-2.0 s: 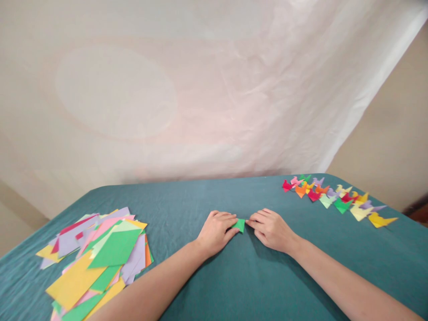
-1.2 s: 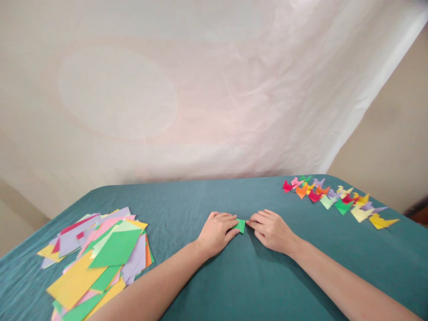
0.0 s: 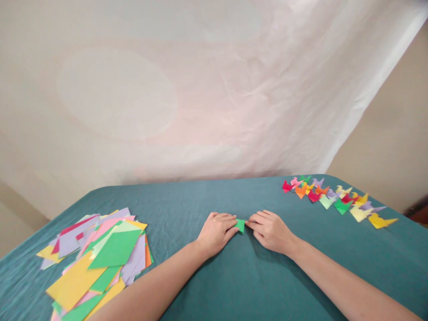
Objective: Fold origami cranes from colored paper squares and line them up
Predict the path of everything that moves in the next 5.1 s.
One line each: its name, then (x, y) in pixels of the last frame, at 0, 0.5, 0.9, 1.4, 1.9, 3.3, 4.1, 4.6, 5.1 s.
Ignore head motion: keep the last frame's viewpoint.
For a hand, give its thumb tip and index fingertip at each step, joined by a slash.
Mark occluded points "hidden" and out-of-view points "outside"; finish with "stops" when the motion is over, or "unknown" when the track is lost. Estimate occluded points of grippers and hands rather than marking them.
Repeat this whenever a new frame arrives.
left hand: (239, 230)/(243, 225) (239, 230)/(243, 224) (238, 228)/(243, 223) (239, 229)/(242, 223) (238, 234)/(242, 220) (233, 225)/(236, 221) (236, 224)/(237, 220) (235, 225)/(236, 218) (231, 225)/(235, 214)
right hand: (254, 228)/(246, 226) (255, 227)/(247, 226) (254, 228)/(246, 226) (253, 231)/(245, 230) (251, 235)/(240, 234) (248, 218)/(241, 216) (242, 221)/(237, 220) (239, 222)/(235, 221) (237, 224)/(234, 221)

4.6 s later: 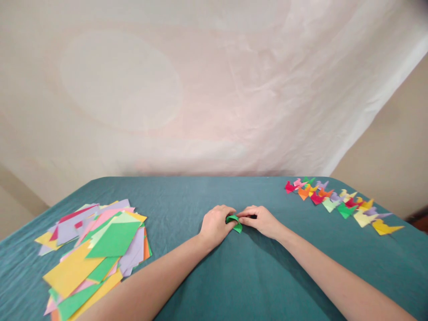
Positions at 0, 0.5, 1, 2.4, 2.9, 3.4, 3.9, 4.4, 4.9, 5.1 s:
left hand: (235, 222)/(237, 215) (232, 222)/(236, 212) (238, 222)/(237, 215) (239, 218)/(242, 218) (240, 219)/(244, 219) (242, 227)/(242, 218) (240, 226)/(242, 219) (240, 225)/(242, 221) stops
right hand: (240, 220)/(236, 219) (238, 222)/(235, 218) (238, 219)/(235, 218) (240, 218)/(238, 219) (240, 219)/(238, 221) (241, 218)/(239, 220) (242, 219)/(240, 221) (243, 219)/(240, 221) (243, 221)/(246, 224) (243, 222)/(245, 225)

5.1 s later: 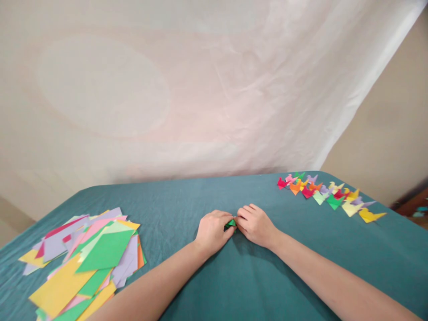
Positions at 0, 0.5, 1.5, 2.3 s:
left hand: (233, 227)/(236, 222) (234, 230)/(237, 222) (231, 235)/(238, 225) (226, 236)/(238, 232)

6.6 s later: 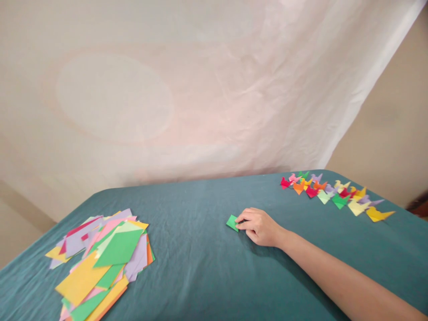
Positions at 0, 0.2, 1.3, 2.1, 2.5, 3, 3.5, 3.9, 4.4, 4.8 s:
right hand: (249, 227)/(238, 232) (249, 228)/(238, 231) (250, 230)/(238, 234) (242, 224)/(233, 223) (240, 222)/(235, 222) (239, 222)/(235, 222) (238, 223)/(234, 221) stops

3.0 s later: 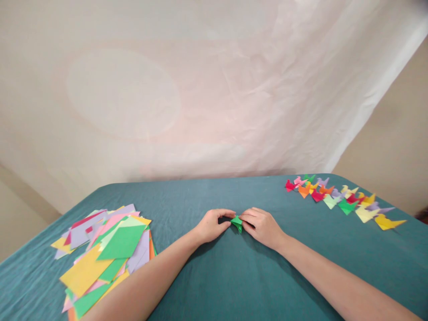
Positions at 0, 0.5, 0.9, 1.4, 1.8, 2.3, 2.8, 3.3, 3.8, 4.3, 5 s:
left hand: (229, 224)/(237, 216) (228, 224)/(237, 217) (229, 221)/(232, 220) (231, 220)/(234, 222) (233, 221)/(237, 222) (237, 222)/(236, 219) (238, 222)/(237, 218) (239, 221)/(236, 217) (239, 220)/(238, 217) (237, 219)/(238, 218) (235, 220)/(235, 220)

